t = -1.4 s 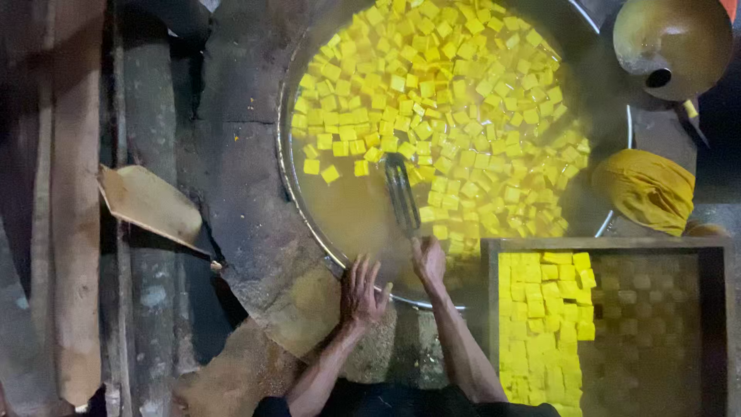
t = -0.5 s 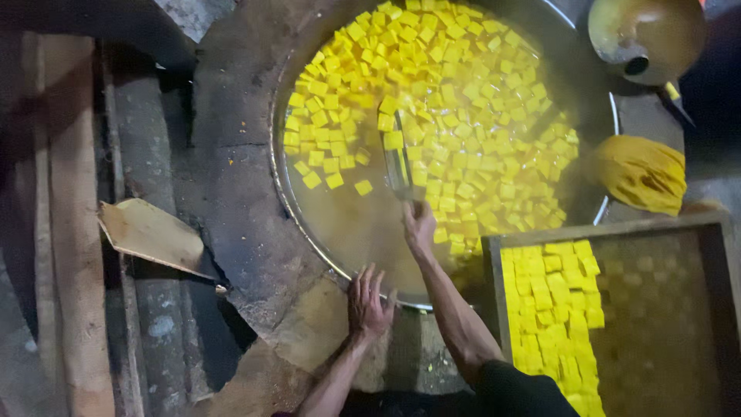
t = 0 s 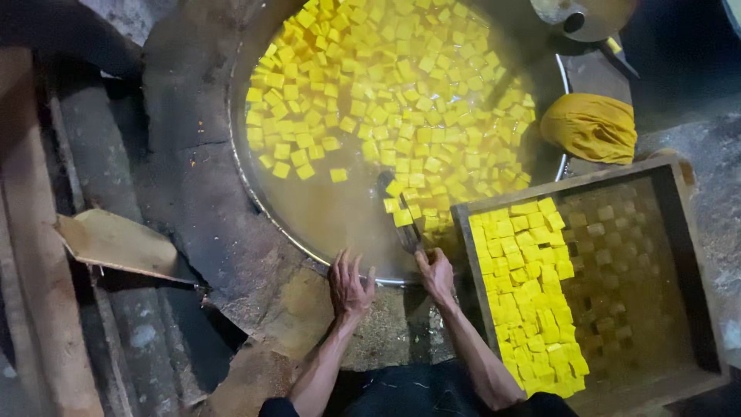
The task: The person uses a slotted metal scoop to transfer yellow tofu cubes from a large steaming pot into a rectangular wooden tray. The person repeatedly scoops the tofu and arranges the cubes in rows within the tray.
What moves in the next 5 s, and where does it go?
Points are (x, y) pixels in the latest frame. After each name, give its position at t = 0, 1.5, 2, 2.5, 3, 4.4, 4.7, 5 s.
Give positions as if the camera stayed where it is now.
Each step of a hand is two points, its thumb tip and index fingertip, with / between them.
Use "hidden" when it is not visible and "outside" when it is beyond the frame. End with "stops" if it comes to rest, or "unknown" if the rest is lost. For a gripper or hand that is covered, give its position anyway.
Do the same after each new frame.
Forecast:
slotted metal scoop: (402, 217) (623, 342) (636, 389) (620, 314) (386, 225) (385, 176) (362, 129) (458, 185)
scoopful of yellow tofu cubes: (398, 204) (607, 324) (587, 321) hidden hidden hidden hidden hidden
scoopful of yellow tofu cubes: hidden hidden hidden hidden hidden (377, 166) (350, 110) (439, 161)
left hand: (374, 270)/(360, 254) (541, 311)/(547, 295) (578, 312)/(600, 304) (416, 271)/(413, 256) (359, 265)/(343, 247) (360, 268)/(345, 251) (355, 264)/(341, 252) (355, 257)/(345, 250)
right hand: (417, 252)/(427, 253) (635, 394)/(649, 396) outside (611, 374)/(618, 373) (408, 255)/(417, 254) (402, 202)/(413, 207) (391, 178)/(388, 182) (489, 254)/(487, 252)

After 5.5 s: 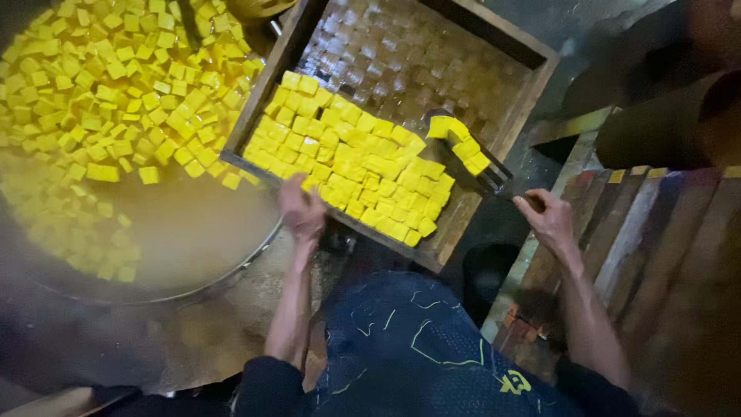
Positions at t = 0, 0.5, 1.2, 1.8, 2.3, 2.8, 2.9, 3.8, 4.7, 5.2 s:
slotted metal scoop: (475, 159) (503, 167) (517, 170) (520, 155) (553, 158) (431, 118) (343, 125) (108, 171) (167, 202) (65, 190)
scoopful of yellow tofu cubes: (460, 142) (449, 165) (449, 165) (455, 174) hidden hidden hidden hidden hidden hidden
scoopful of yellow tofu cubes: hidden hidden hidden hidden hidden hidden hidden (71, 173) (154, 204) (44, 187)
left hand: (314, 188)/(302, 176) (404, 169)/(403, 157) (423, 157)/(424, 142) (441, 186)/(449, 175) (472, 144)/(477, 137) (306, 188)/(300, 182) (238, 231)/(231, 228) (193, 269)/(172, 271) (183, 275)/(160, 275) (195, 273)/(179, 272)
right hand: (518, 200)/(527, 196) (535, 207)/(550, 205) (552, 212)/(568, 208) (554, 200)/(569, 191) (581, 203)/(593, 199) (465, 175)/(470, 171) (396, 182)/(398, 179) (146, 184)/(161, 174) (196, 207)/(213, 198) (119, 199)/(135, 199)

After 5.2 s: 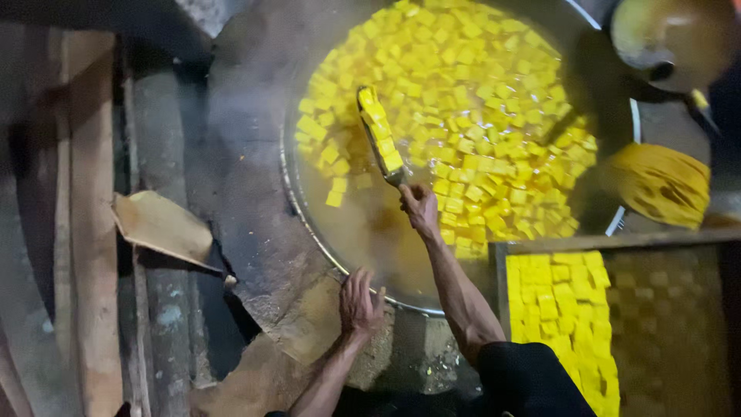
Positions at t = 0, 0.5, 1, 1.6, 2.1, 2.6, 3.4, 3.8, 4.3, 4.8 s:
slotted metal scoop: (382, 141) (608, 270) (621, 303) (643, 319) (677, 319) (677, 331) (408, 182) (364, 136) (406, 231) (365, 171)
scoopful of yellow tofu cubes: (379, 129) (618, 265) (634, 295) (628, 303) (628, 303) hidden hidden hidden hidden hidden
scoopful of yellow tofu cubes: hidden hidden hidden hidden hidden hidden hidden (360, 115) (411, 234) (362, 162)
left hand: (381, 291)/(368, 272) (486, 314)/(483, 290) (544, 346)/(548, 320) (548, 346)/(551, 320) (550, 347)/(551, 322) (534, 337)/(532, 313) (391, 283)/(373, 259) stops
right hand: (401, 186)/(402, 193) (617, 340)/(617, 337) (632, 359)/(641, 364) (633, 374)/(640, 373) (662, 369)/(672, 373) (651, 375)/(659, 374) (418, 216)/(431, 220) (383, 172)/(390, 176) (431, 269)/(440, 263) (385, 217)/(389, 218)

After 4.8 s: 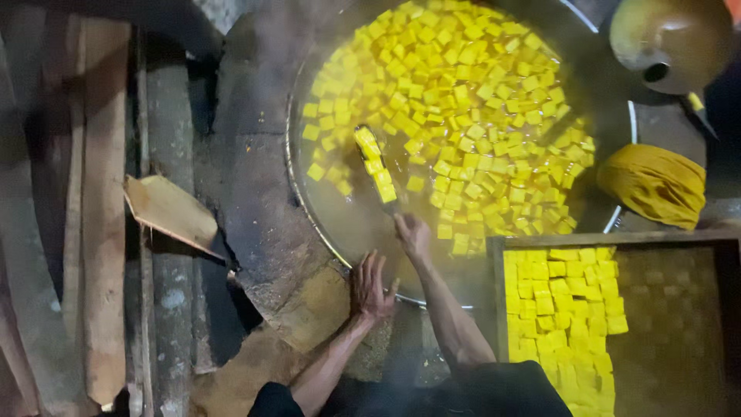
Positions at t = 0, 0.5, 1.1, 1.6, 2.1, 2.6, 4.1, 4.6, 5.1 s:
slotted metal scoop: (379, 171) (572, 264) (660, 411) outside (671, 395) (402, 228) outside outside (621, 362)
scoopful of yellow tofu cubes: (375, 164) (554, 244) (623, 389) (623, 389) hidden hidden hidden hidden hidden
left hand: (396, 279)/(380, 255) (475, 311)/(467, 281) (544, 361)/(549, 333) (609, 399)/(623, 382) (547, 406)/(554, 393) (379, 276)/(365, 254) outside (627, 403)/(626, 400) (479, 307)/(476, 298)
right hand: (396, 216)/(399, 218) (576, 338)/(579, 333) outside outside outside (420, 260)/(428, 261) outside outside outside

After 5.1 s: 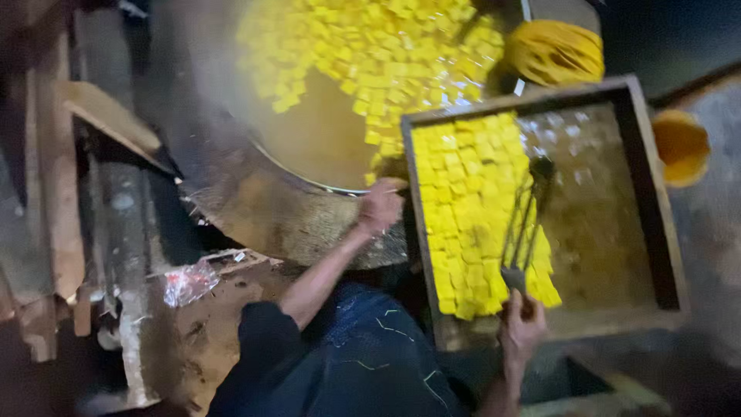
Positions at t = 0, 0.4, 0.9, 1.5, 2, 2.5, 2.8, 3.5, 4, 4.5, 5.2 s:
slotted metal scoop: (526, 228) (348, 131) (325, 90) (325, 88) (290, 45) (338, 107) (365, 136) (437, 48) (554, 178) (544, 184) (547, 211)
scoopful of yellow tofu cubes: hidden hidden hidden (323, 79) (288, 40) (348, 116) (371, 139) (439, 46) (547, 167) (525, 162) (525, 162)
left hand: (398, 197)/(396, 190) (318, 170)/(300, 154) (316, 162)/(301, 147) (315, 159)/(301, 145) (312, 158)/(299, 145) (316, 167)/(300, 151) (318, 169)/(301, 152) (333, 173)/(322, 157) (460, 216)/(464, 188) (462, 205)/(465, 178) (499, 154)/(520, 143)
right hand: (515, 296)/(516, 298) (370, 162)/(380, 168) (328, 106)/(337, 115) (336, 105)/(349, 109) (305, 67)/(314, 78) (352, 144)/(360, 147) (341, 127)/(350, 131) (426, 120)/(430, 121) (552, 225)/(560, 229) (537, 234)/(550, 228) (535, 262)/(548, 260)

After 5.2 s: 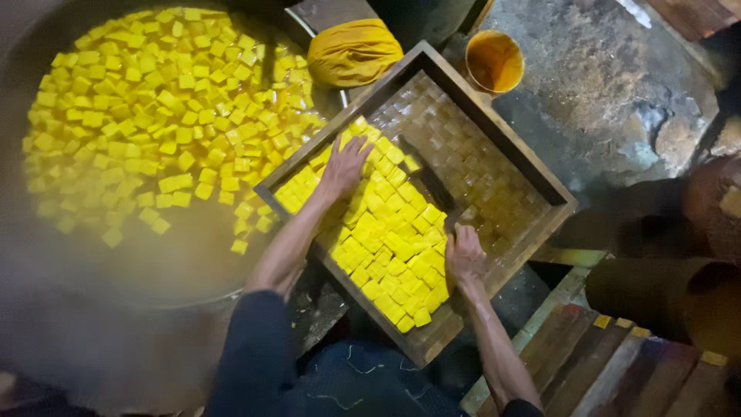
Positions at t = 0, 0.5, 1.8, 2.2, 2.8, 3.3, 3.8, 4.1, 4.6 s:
slotted metal scoop: (431, 185) (216, 208) (155, 208) (179, 186) (140, 154) (425, 186) (450, 201) (484, 223) (397, 188)
scoopful of yellow tofu cubes: hidden hidden (161, 197) (183, 179) (156, 148) (424, 180) (429, 197) (429, 197) hidden
left hand: (360, 164)/(368, 144) (190, 295)/(159, 288) (180, 296)/(161, 288) (182, 296)/(163, 288) (190, 293)/(165, 289) (332, 248)/(318, 227) (372, 228)/(363, 211) (416, 200)/(416, 183) (286, 247)/(276, 234)
right hand: (453, 234)/(460, 224) (272, 246)/(275, 240) (196, 227)/(203, 223) (204, 202)/(220, 195) (205, 187)/(215, 188) (459, 233)/(470, 227) (475, 245)/(487, 241) (500, 265)/(512, 263) (420, 250)/(426, 245)

